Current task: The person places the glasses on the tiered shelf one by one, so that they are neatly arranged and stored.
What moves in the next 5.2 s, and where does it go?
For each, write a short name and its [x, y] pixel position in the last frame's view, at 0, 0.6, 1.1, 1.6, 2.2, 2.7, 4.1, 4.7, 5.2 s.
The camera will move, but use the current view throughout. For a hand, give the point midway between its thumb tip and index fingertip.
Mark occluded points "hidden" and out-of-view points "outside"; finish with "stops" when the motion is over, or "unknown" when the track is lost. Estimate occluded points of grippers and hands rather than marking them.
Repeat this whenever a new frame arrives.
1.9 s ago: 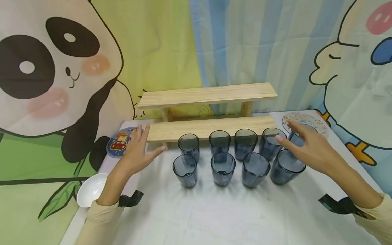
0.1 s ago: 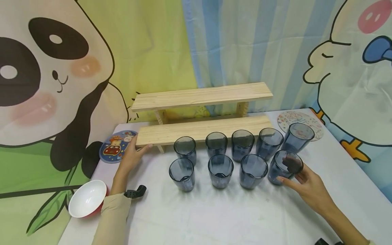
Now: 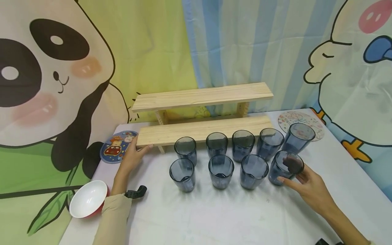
blue translucent glass: [285, 167] [296, 151] [293, 101] [270, 73] [263, 72] stops
right hand: [283, 168] [293, 153] [289, 105] [268, 74] [261, 72] [258, 75] [258, 167] [250, 172] [250, 172]

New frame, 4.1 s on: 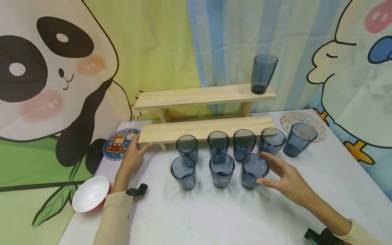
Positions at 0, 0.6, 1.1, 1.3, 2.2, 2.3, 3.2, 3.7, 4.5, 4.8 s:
blue translucent glass: [254, 171] [255, 171] [255, 171] [255, 170] [254, 96] [250, 88] [236, 75] stops
right hand: [259, 166] [250, 171] [251, 171] [251, 170] [249, 96] [246, 89] [233, 75] [232, 75] [240, 103] [239, 137]

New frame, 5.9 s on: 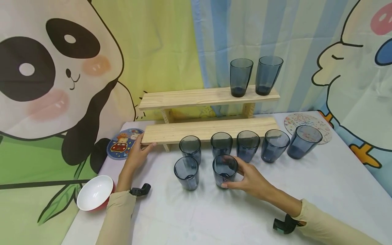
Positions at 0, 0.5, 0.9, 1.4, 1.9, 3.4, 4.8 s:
blue translucent glass: [225, 171] [225, 171] [226, 167] [219, 128] [208, 89] [212, 80] [212, 80]
right hand: [221, 172] [221, 172] [222, 167] [214, 129] [204, 89] [215, 75] [184, 173]

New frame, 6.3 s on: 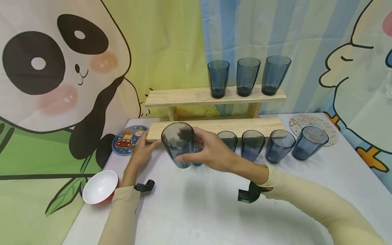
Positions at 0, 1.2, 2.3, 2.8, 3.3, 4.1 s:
blue translucent glass: [179, 144] [190, 78] stops
right hand: [176, 145] [186, 71] [190, 80] [221, 102] [312, 121] [309, 143]

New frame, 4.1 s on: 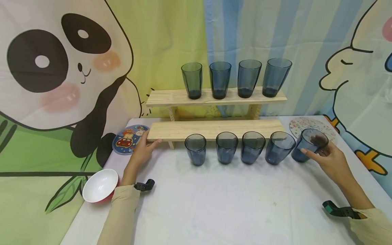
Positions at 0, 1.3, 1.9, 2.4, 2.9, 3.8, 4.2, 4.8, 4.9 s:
blue translucent glass: [309, 145] [284, 103] [199, 98] [168, 86] [164, 81] stops
right hand: [308, 145] [281, 103] [194, 96] [167, 78] [162, 73] [164, 78] [170, 91] [269, 119] [277, 122]

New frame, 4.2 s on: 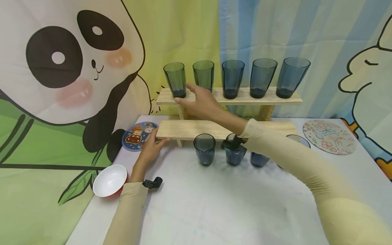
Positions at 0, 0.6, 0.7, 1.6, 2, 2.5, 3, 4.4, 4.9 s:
blue translucent glass: [296, 144] [296, 144] [296, 144] [294, 152] [301, 145] [299, 120] [292, 119] stops
blue translucent glass: [260, 157] [260, 157] [260, 157] [260, 157] [260, 157] [260, 157] [260, 157] [266, 151] [267, 151]
right hand: [180, 89] [283, 121] [291, 125] [294, 149] [300, 143] [296, 118] [291, 116] [263, 148] [262, 148]

